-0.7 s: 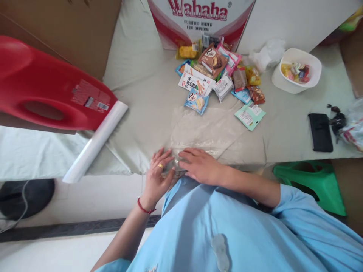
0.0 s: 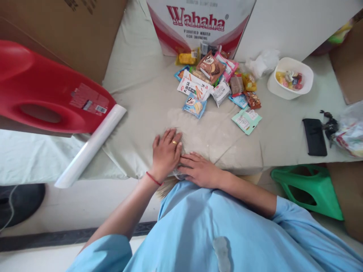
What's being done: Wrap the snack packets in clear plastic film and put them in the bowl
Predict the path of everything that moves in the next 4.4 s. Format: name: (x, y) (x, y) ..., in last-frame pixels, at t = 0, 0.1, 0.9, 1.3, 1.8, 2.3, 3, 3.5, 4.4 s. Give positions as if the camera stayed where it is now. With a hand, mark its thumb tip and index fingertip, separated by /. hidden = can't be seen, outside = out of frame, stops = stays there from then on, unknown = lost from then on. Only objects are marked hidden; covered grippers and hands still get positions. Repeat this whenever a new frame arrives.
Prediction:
clear plastic film sheet: (207, 138) (207, 138) (207, 138) (207, 138) (207, 138) (207, 138) (202, 141) (197, 139) (188, 135)
light blue snack packet: (195, 107) (195, 107) (209, 102) (202, 144) (200, 145) (204, 143) stops
left hand: (182, 144)/(183, 134) (183, 148)/(182, 135) (189, 154)/(184, 136) (186, 152)/(183, 137) (182, 151)/(180, 134) (170, 151)/(182, 142) (177, 169)/(184, 160) (169, 135)/(167, 136) (194, 149)/(204, 142)
right hand: (185, 176)/(178, 172) (188, 165)/(185, 162) (213, 112)/(212, 107) (210, 151)/(205, 141) (204, 152)/(197, 141) (229, 173)/(221, 169) (222, 137)/(223, 141) (230, 132)/(229, 134) (199, 132)/(198, 132)

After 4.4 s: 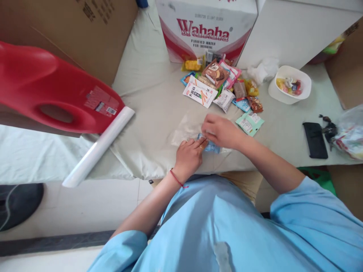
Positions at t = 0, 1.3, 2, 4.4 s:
clear plastic film sheet: (196, 134) (217, 143) (198, 139) hidden
light blue snack packet: (209, 144) (209, 142) (197, 139) hidden
left hand: (198, 150)/(208, 143) (211, 153)/(215, 143) (205, 159)/(208, 151) (165, 161)/(169, 154)
right hand: (204, 133)/(203, 134) (225, 151)/(218, 146) (198, 134)/(195, 137) unknown

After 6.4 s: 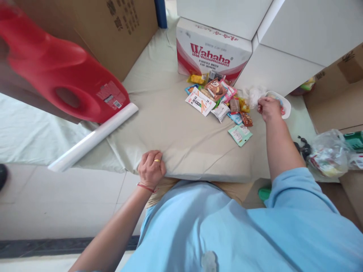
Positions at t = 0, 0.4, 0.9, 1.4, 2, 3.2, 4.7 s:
clear plastic film sheet: hidden (257, 104) (229, 130) (220, 138) (216, 132) (221, 141) (227, 143)
crumpled wad of plastic film: hidden hidden hidden (225, 139) (261, 109) (245, 107) (245, 107)
left hand: (159, 160)/(164, 155) (158, 157)/(163, 156) (211, 145)/(209, 146) (217, 139)/(216, 142) (211, 130)/(210, 132) (216, 138)/(213, 144) (221, 154)/(221, 145)

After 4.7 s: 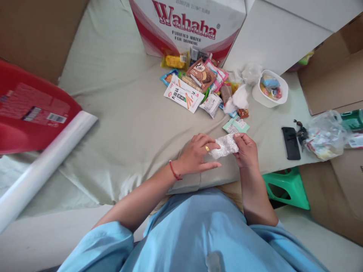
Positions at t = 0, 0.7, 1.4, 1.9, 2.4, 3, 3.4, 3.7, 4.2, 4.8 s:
clear plastic film sheet: (225, 146) (221, 145) (211, 134) (212, 133) (212, 138) (217, 134) (219, 139) (220, 147) (225, 153) (213, 154)
left hand: (221, 162)/(218, 150) (220, 156)/(217, 151) (210, 138)/(207, 143) (218, 148)/(211, 147) (205, 138)/(200, 138) (203, 135)/(199, 136) (203, 130)/(205, 137) (203, 129)/(206, 137) (213, 141)/(208, 145) (208, 146)/(207, 150)
right hand: (234, 133)/(234, 139) (227, 133)/(228, 139) (209, 147)/(212, 146) (215, 145)/(213, 149) (229, 143)/(226, 143) (234, 131)/(234, 135) (235, 138)/(235, 139) (235, 146)/(234, 147) (238, 151)/(236, 152) (214, 155)/(215, 153)

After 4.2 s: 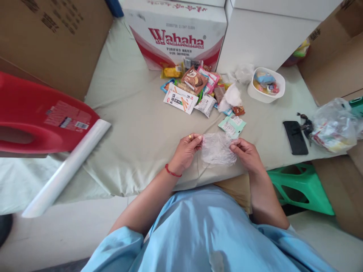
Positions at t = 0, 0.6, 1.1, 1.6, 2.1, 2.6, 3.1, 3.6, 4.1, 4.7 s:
clear plastic film sheet: (218, 148) (203, 147) (196, 144) (200, 144) (200, 145) (201, 145) (185, 154) (188, 156) (185, 154) (184, 153)
left hand: (204, 137)/(201, 141) (196, 140)/(198, 145) (158, 130)/(160, 137) (163, 130)/(163, 136) (167, 131)/(167, 136) (166, 148)/(167, 150) (167, 154)/(170, 158) (151, 136)/(148, 142) (180, 146)/(180, 156) (159, 143)/(159, 150)
right hand: (231, 146)/(231, 147) (203, 148)/(206, 148) (228, 137)/(231, 138) (238, 132)/(241, 133) (182, 161)/(180, 157) (183, 153)/(184, 155) (189, 147)/(193, 148) (201, 134)/(208, 137) (192, 144)/(196, 146) (214, 132)/(220, 133)

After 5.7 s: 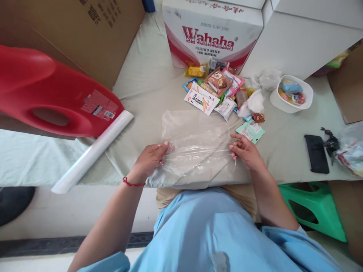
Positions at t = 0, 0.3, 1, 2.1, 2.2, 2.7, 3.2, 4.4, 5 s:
clear plastic film sheet: (197, 147) (197, 150) (204, 154) (199, 156) (199, 156) (199, 156) (199, 156) (199, 155) (201, 144)
small white snack packet: (226, 108) (226, 108) (226, 108) (234, 115) (229, 121) (200, 151) stops
left hand: (171, 140)/(170, 149) (172, 146)/(162, 132) (177, 148)/(183, 134) (183, 145)/(182, 130) (183, 145)/(183, 130) (175, 148)/(176, 131) (160, 170)/(171, 163) (165, 179)/(170, 178) (176, 137)/(171, 144)
right hand: (228, 146)/(231, 136) (226, 151)/(229, 142) (236, 139)/(234, 133) (234, 124)/(238, 107) (233, 131)/(232, 113) (217, 158)/(205, 148) (222, 186)/(216, 178) (224, 183)/(219, 181) (231, 145)/(228, 141)

